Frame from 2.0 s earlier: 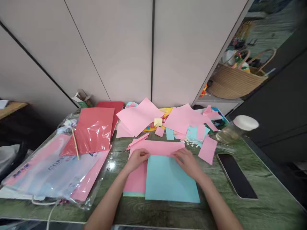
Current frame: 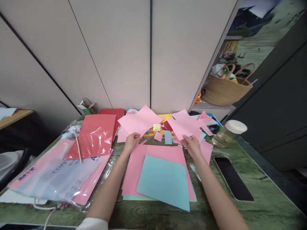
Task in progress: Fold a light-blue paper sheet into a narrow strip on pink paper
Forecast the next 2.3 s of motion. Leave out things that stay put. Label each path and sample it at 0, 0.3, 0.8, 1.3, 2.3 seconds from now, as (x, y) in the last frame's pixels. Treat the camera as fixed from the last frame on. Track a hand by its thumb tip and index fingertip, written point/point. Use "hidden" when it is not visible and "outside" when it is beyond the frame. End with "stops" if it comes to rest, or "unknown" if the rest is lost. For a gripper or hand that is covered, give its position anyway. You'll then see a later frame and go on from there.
rectangular pink paper piece: (186, 129) (175, 139) (165, 146) (173, 138) (172, 140)
right hand: (186, 134)/(184, 132) (167, 148)/(170, 142) (161, 155)/(163, 147) (184, 143)/(184, 137) (184, 144)/(184, 138)

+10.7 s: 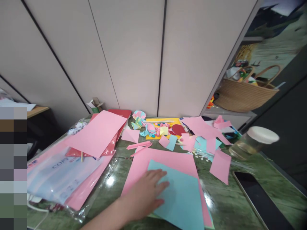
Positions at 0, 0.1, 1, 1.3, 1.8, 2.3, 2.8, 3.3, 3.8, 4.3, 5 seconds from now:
light-blue paper sheet: (177, 196) (173, 192) (172, 193) (177, 207) (171, 221) (161, 195) (164, 193) (176, 180) (172, 183) (174, 176) (172, 168)
left hand: (162, 201)/(169, 183) (168, 215)/(173, 189) (155, 170)/(152, 153) (162, 182)/(165, 170) (167, 183)/(166, 186) (148, 159)/(147, 163) (149, 161)/(149, 164) (146, 157)/(144, 161) (151, 164)/(149, 153) (151, 164)/(151, 156) (157, 148)/(170, 139)

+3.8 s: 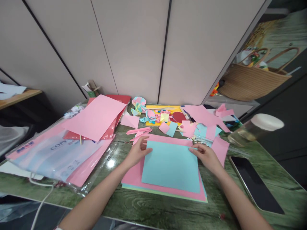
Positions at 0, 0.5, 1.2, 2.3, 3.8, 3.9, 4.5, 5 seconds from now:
light-blue paper sheet: (171, 166) (174, 159) (176, 149) (167, 168) (168, 165) (168, 159) (167, 141) (177, 157)
left hand: (151, 149)/(150, 138) (152, 148)/(151, 141) (162, 126)/(177, 118) (183, 135)/(177, 137) (171, 127)/(171, 131) (164, 119)/(163, 124) (159, 115)/(156, 110) (165, 137)/(169, 140)
right hand: (190, 150)/(191, 151) (193, 146)/(195, 146) (202, 128)/(205, 135) (187, 131)/(183, 138) (188, 134)/(187, 122) (183, 138)/(187, 119) (182, 130)/(179, 133) (177, 137)/(175, 139)

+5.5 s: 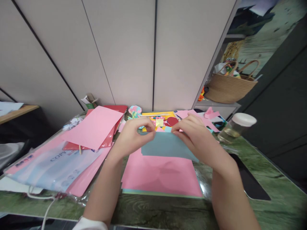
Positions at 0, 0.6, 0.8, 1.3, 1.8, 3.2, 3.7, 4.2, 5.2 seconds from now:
light-blue paper sheet: (168, 146) (174, 148) (179, 144) (172, 144) (169, 149) (147, 186) (141, 149) (166, 156) (154, 150)
left hand: (151, 134)/(155, 136) (148, 132)/(153, 134) (139, 127)/(143, 128) (165, 130)/(164, 130) (164, 128)/(162, 132) (147, 131)/(147, 134) (140, 121)/(154, 113) (163, 136)/(167, 121) (157, 128)/(154, 131)
right hand: (175, 131)/(174, 136) (181, 131)/(180, 136) (191, 127)/(189, 132) (182, 129)/(181, 133) (175, 133)/(178, 137) (151, 143)/(150, 141) (155, 133)/(158, 131) (176, 123)/(176, 129) (171, 133)/(170, 137)

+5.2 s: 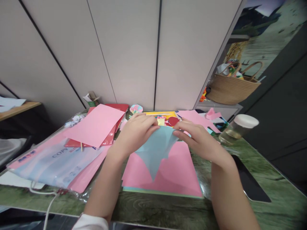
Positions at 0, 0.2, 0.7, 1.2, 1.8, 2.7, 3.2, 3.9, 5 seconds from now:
light-blue paper sheet: (156, 148) (160, 155) (159, 163) (159, 164) (159, 165) (170, 174) (164, 171) stops
left hand: (159, 127)/(157, 130) (166, 138)/(164, 134) (168, 140)/(167, 144) (167, 133)/(164, 139) (168, 129)/(166, 135) (160, 135)/(158, 137) (162, 159)/(162, 148) stops
right hand: (174, 133)/(172, 137) (173, 135)/(173, 140) (174, 140)/(173, 143) (173, 134)/(173, 138) (172, 129)/(170, 132) (175, 139)/(179, 142) (170, 154)/(167, 146) unknown

